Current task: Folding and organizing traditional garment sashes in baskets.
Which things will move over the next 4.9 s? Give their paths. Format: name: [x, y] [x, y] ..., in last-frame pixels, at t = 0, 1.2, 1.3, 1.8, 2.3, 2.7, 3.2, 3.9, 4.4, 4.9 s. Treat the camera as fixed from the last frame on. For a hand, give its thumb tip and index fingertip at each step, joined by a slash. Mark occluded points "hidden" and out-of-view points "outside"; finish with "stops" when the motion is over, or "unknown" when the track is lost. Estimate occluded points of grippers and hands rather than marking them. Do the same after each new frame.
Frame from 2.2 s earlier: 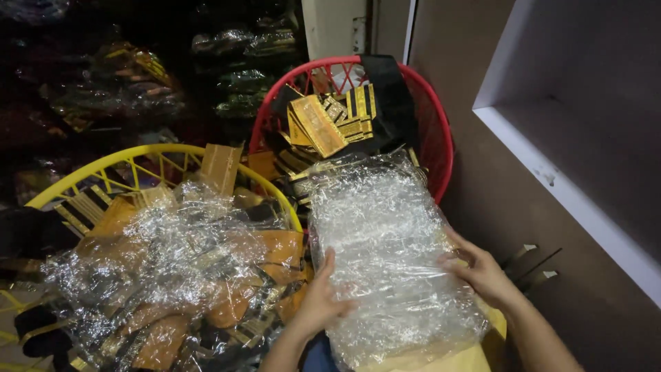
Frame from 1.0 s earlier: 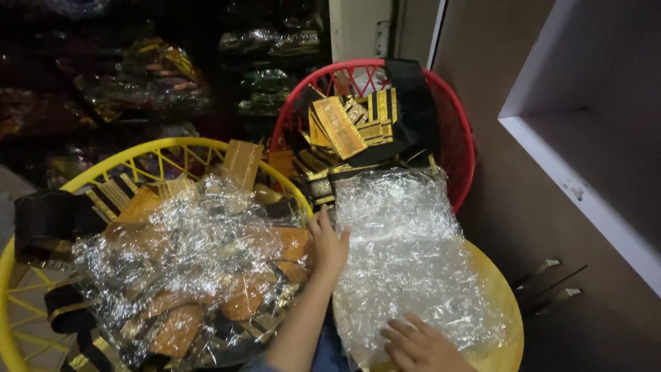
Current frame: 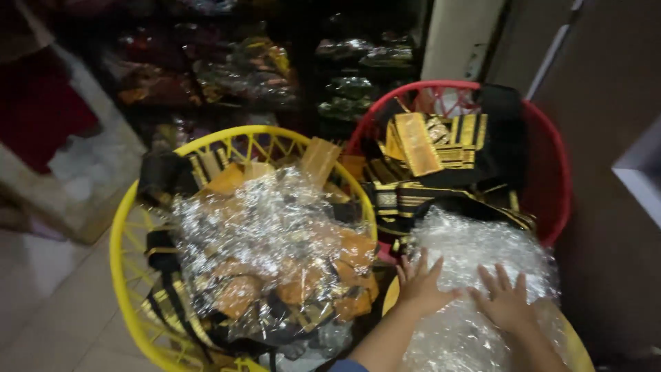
clear plastic bag: [263, 248] [460, 267] [483, 279] [497, 293] [486, 294] hidden hidden hidden hidden hidden
clear plastic bag: hidden [302, 235] [302, 235] [302, 235] [302, 235] [302, 235] [251, 241] [435, 217] [476, 296] [483, 291]
left hand: [458, 293]/[435, 254] [407, 267]/[430, 219] [411, 267]/[434, 227] [453, 342]/[419, 259] [491, 284]/[474, 239] [468, 301]/[441, 256] [323, 284]/[321, 236] [360, 182]/[417, 183] [432, 223]/[413, 199] [482, 271]/[463, 229]
right hand: [469, 291]/[482, 265] [579, 196]/[553, 192] [569, 200]/[556, 195] [568, 208]/[602, 191] [482, 285]/[496, 257] [466, 298]/[479, 270] [464, 273]/[469, 244] [486, 233]/[488, 204] [544, 301]/[568, 298] [495, 264]/[510, 240]

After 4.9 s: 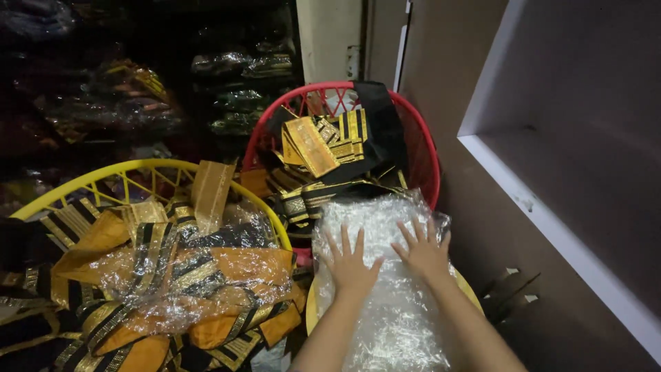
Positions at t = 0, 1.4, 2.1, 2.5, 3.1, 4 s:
stack of clear plastic bags: [387, 281] [387, 281] [387, 281] [399, 301] [402, 299] [380, 289]
clear plastic bag: [191, 271] [345, 215] [415, 279] [414, 283] hidden hidden
left hand: [383, 256]/[359, 224] [320, 258]/[345, 237] [319, 323]/[347, 306] [338, 253]/[336, 250] [373, 311]/[350, 262] [373, 272]/[352, 242]
right hand: [392, 246]/[399, 221] [427, 214]/[419, 195] [467, 341]/[448, 296] [468, 300]/[461, 264] [478, 314]/[494, 287] [385, 263]/[392, 238]

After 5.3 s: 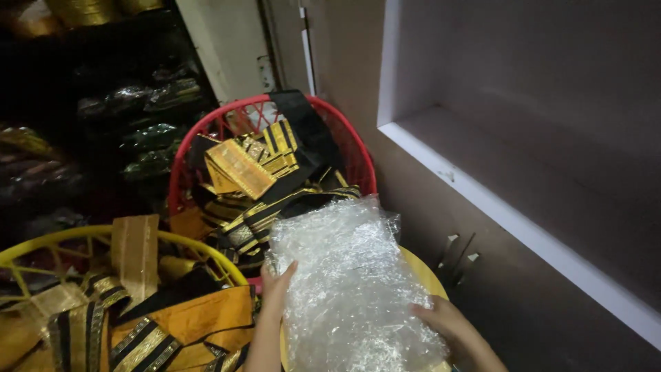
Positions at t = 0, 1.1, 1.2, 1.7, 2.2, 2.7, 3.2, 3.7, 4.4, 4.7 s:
stack of clear plastic bags: [351, 289] [493, 251] [555, 243] outside outside outside outside outside outside [643, 308]
left hand: [295, 263]/[276, 257] [387, 236]/[384, 221] [451, 234]/[447, 228] outside/[569, 263] [630, 285]/[524, 271] [639, 294]/[593, 271] [640, 260]/[654, 257] [610, 240]/[630, 235] [601, 311]/[601, 313] outside
right hand: [411, 306]/[421, 302] [620, 281]/[637, 242] outside outside outside outside unknown

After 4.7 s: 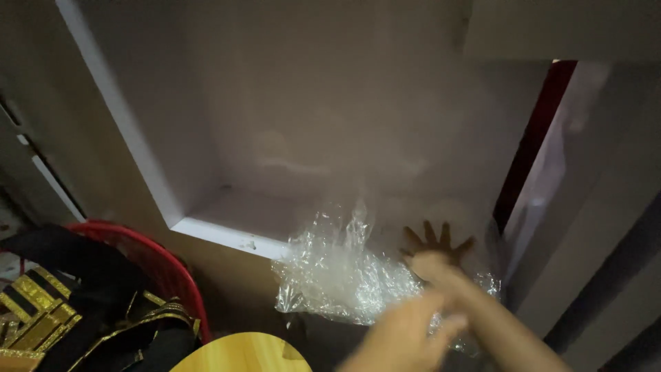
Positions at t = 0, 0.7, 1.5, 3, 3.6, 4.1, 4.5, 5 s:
stack of clear plastic bags: [382, 269] [398, 276] [325, 273] [325, 273] [325, 273] hidden hidden hidden
left hand: [459, 322]/[447, 306] [374, 246]/[353, 220] [360, 218]/[325, 198] outside outside outside outside outside
right hand: [397, 253]/[408, 227] [443, 253]/[457, 235] [418, 339]/[417, 296] outside outside outside outside outside

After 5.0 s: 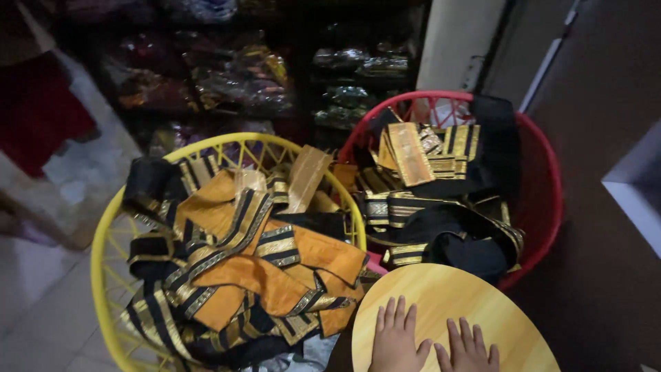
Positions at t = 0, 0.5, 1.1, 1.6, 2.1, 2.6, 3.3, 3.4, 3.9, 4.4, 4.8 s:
black and gold sash with orange lining: [277, 247] [277, 247] [277, 247] [277, 247] [277, 247] [277, 247] [273, 239] [271, 238] [324, 222] [452, 228] [502, 306]
left hand: [429, 343]/[410, 304] [431, 342]/[413, 302] [434, 337]/[416, 298] [406, 287]/[388, 249] [280, 260]/[267, 230] [242, 265]/[242, 240] [241, 241]/[246, 229] [249, 236]/[253, 225] [337, 260]/[329, 232] [435, 279]/[400, 217] [464, 336]/[476, 289]
right hand: [438, 346]/[453, 319] [439, 345]/[455, 318] [440, 340]/[458, 314] [419, 306]/[434, 275] [307, 310]/[304, 260] [275, 290]/[269, 248] [289, 266]/[290, 255] [292, 256]/[294, 250] [339, 221]/[338, 217] [496, 201]/[485, 185] [604, 291]/[591, 279]

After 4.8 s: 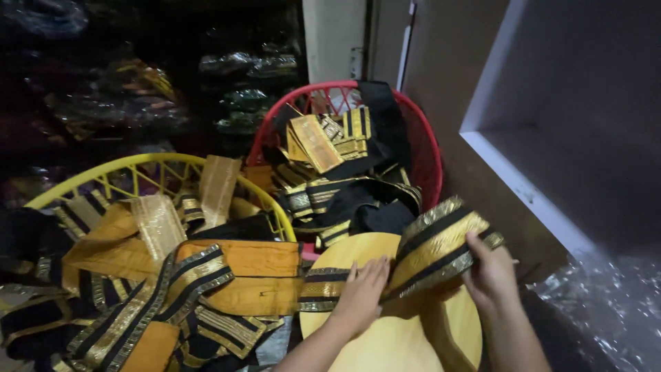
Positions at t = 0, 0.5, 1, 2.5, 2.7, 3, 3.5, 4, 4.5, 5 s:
black and gold sash with orange lining: [403, 271] [398, 303] [395, 299] [483, 188] [450, 188] [338, 271] [341, 298] [344, 300] [333, 313] [349, 301]
left hand: [384, 307]/[385, 261] [404, 322]/[392, 285] [389, 299]/[385, 290] [371, 289]/[370, 271] [289, 273]/[291, 270] [257, 268]/[241, 273] [240, 317]/[234, 300] [237, 312]/[212, 315] [219, 338]/[217, 319] [205, 321]/[201, 320]
right hand: [471, 233]/[462, 225] [411, 301]/[430, 279] [406, 293]/[412, 277] unknown

